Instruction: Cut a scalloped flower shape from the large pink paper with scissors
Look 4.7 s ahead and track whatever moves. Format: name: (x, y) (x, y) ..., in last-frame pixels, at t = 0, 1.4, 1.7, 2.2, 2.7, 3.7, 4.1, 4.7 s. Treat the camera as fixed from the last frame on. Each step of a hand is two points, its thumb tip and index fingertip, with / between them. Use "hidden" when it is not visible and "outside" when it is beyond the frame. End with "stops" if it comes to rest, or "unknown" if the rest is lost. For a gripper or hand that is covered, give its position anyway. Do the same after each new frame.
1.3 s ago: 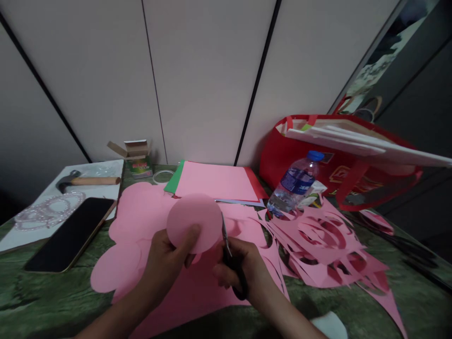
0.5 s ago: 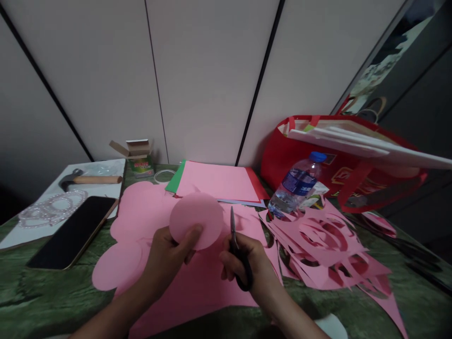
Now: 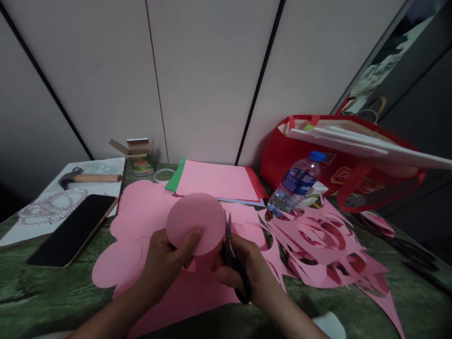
black-handled scissors: (232, 257) (254, 238) (251, 241) (231, 258) (232, 257) (257, 239) (232, 255) (232, 255)
pink paper circle: (196, 224) (203, 227) (203, 228) (197, 225) (200, 229) (205, 233) (199, 230) (198, 232)
left hand: (201, 229)/(188, 263) (209, 233)/(202, 266) (213, 235)/(209, 262) (203, 228)/(199, 263) (205, 232)/(196, 270) (212, 237)/(200, 275) (206, 232)/(195, 268) (207, 234)/(187, 262)
right hand: (214, 276)/(219, 262) (227, 237)/(236, 232) (223, 243)/(234, 234) (210, 271)/(219, 259) (210, 274)/(221, 261) (229, 236)/(239, 230) (210, 274)/(221, 263) (209, 275)/(224, 262)

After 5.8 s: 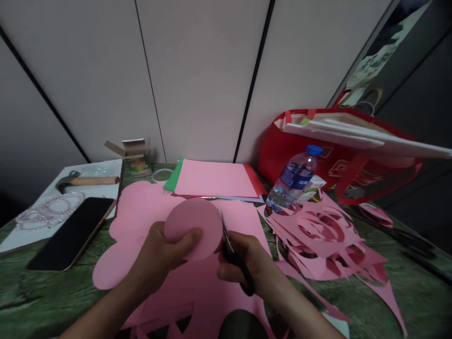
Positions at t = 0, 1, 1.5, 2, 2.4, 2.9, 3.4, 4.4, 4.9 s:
black-handled scissors: (231, 252) (240, 243) (227, 257) (225, 263) (224, 264) (225, 262) (226, 262) (226, 261) (231, 254)
pink paper circle: (194, 228) (193, 226) (180, 216) (193, 225) (191, 229) (192, 231) (193, 231) (192, 228) (187, 221)
left hand: (204, 230)/(194, 246) (202, 228)/(184, 252) (187, 213)/(180, 255) (203, 232)/(201, 262) (207, 234)/(202, 266) (210, 237)/(203, 272) (208, 237)/(205, 271) (205, 235)/(198, 269) (200, 227)/(196, 258)
right hand: (210, 275)/(217, 257) (216, 251)/(224, 246) (203, 270)/(212, 260) (204, 281)/(207, 265) (205, 286)/(207, 271) (204, 284)/(206, 267) (206, 279)/(208, 269) (203, 276)/(216, 274) (213, 254)/(222, 260)

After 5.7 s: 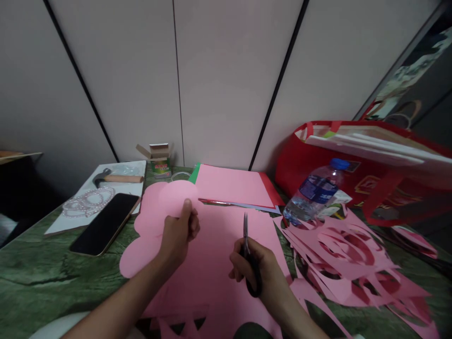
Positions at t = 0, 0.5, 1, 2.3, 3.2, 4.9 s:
black-handled scissors: (247, 254) (262, 243) (285, 236) (281, 240) hidden (239, 263)
large pink paper sheet with cut-out holes: (217, 287) (217, 287) (236, 283) (227, 217) (243, 216) (211, 227)
left hand: (193, 200)/(195, 217) (208, 214)/(203, 212) (218, 290)/(230, 239) (202, 213)/(200, 210) (220, 230)/(225, 234) (216, 230)/(218, 242)
right hand: (226, 252)/(235, 257) (245, 233)/(251, 246) (276, 221)/(276, 231) (267, 225)/(265, 233) unknown

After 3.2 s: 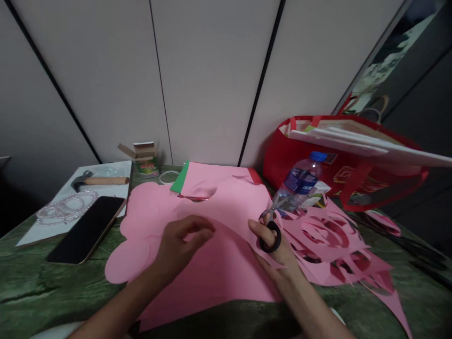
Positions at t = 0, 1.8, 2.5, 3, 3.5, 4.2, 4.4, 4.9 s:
black-handled scissors: hidden (225, 258) (239, 239) (229, 248) (231, 247) (246, 252) (249, 254) (237, 254)
large pink paper sheet with cut-out holes: (226, 212) (196, 225) (209, 218) (201, 223) (197, 218) (199, 213) (199, 213) (200, 217)
left hand: (206, 228)/(211, 232) (203, 228)/(206, 240) (197, 205)/(200, 202) (212, 223)/(213, 221) (211, 227)/(212, 233) (206, 226)/(203, 244) (204, 225)/(200, 244) (210, 230)/(208, 243)

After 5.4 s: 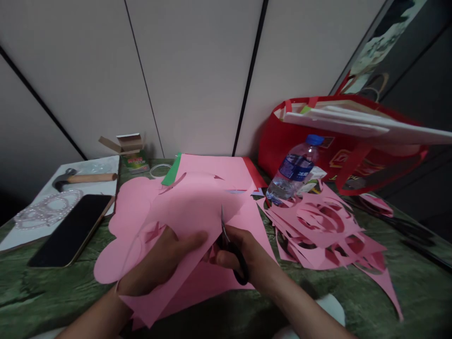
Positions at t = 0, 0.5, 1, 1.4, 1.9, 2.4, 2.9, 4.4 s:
large pink paper sheet with cut-out holes: (190, 220) (192, 222) (193, 224) (193, 224) (193, 225) (196, 212) (192, 221) (190, 223)
left hand: (207, 229)/(204, 240) (210, 235)/(206, 257) (214, 239)/(209, 265) (213, 240)/(212, 260) (215, 239)/(212, 261) (200, 220)/(200, 235) (206, 222)/(204, 225) (205, 223)/(199, 220)
right hand: (215, 255)/(218, 254) (212, 254)/(223, 238) (216, 253)/(217, 230) (217, 255)/(214, 226) (213, 254)/(212, 234) (209, 248)/(221, 243) (212, 254)/(217, 229) (210, 257)/(221, 243)

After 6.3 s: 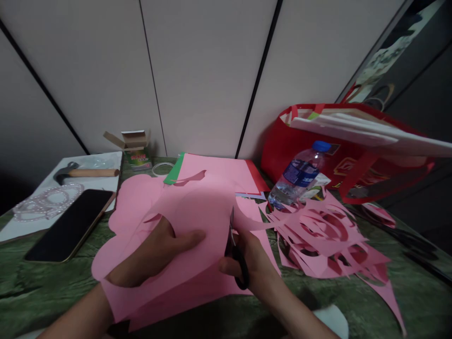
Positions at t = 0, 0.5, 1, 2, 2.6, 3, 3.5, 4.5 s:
right hand: (215, 268)/(219, 241) (215, 273)/(231, 264) (210, 269)/(227, 257) (209, 268)/(225, 255) (210, 269)/(221, 257) (211, 269)/(220, 256) (214, 258)/(223, 260) (211, 252)/(220, 245)

